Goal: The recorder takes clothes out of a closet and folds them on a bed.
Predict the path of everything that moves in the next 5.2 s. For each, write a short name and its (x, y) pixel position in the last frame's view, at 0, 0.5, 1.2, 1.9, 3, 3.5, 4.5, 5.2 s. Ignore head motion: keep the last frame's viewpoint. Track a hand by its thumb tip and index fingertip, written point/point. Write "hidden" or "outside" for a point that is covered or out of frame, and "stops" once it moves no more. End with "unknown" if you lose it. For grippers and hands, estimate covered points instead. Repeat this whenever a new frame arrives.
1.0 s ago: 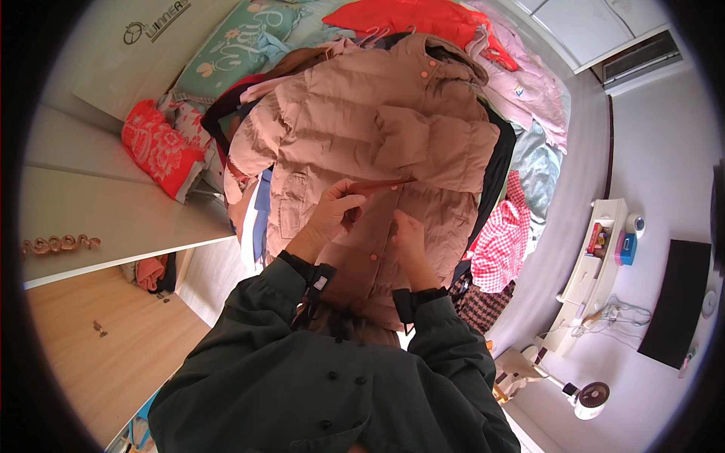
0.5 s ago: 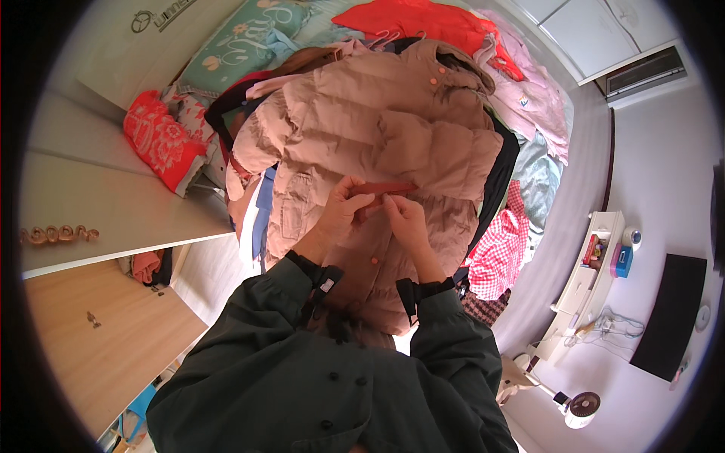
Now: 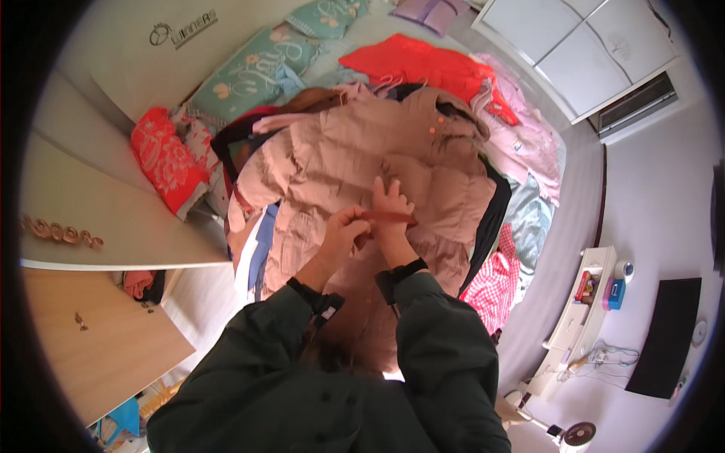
brown hooded puffer coat: (362, 206) (382, 217) (372, 224) (362, 210) (384, 229) (363, 212) (386, 216) (396, 207)
left hand: (366, 221)/(368, 222) (396, 205)/(402, 203) (366, 241)/(372, 223) (241, 178)/(241, 177) (300, 142)/(299, 128) (199, 94)/(215, 89) (397, 191)/(407, 178) (440, 130)/(442, 112)
right hand: (376, 203)/(380, 180) (451, 264)/(455, 246) (402, 264)/(409, 254) (415, 270)/(416, 266) (415, 264)/(428, 241) (488, 185)/(493, 175) (463, 260)/(464, 258) (391, 211)/(396, 202)

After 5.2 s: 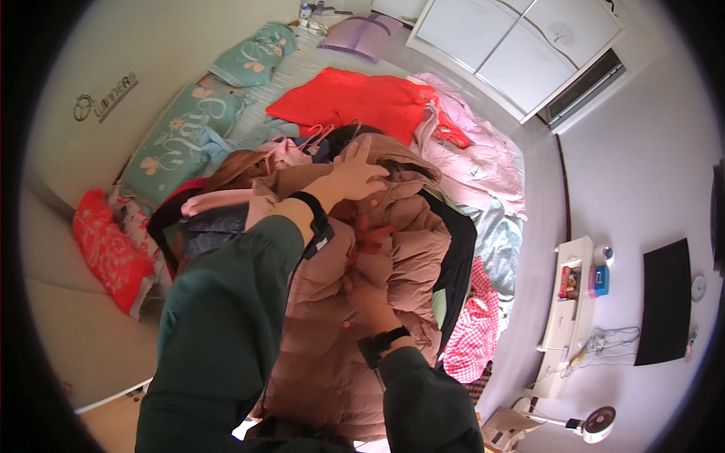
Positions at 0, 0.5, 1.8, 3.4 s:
brown hooded puffer coat: (346, 283) (342, 287) (350, 322) (350, 323)
left hand: (379, 187)/(377, 162) (301, 274)/(312, 270) (334, 243)/(342, 178) (343, 289)/(345, 272)
right hand: (342, 286)/(347, 272) (344, 290)/(343, 267) (344, 343)/(358, 321) (388, 328)/(388, 323)

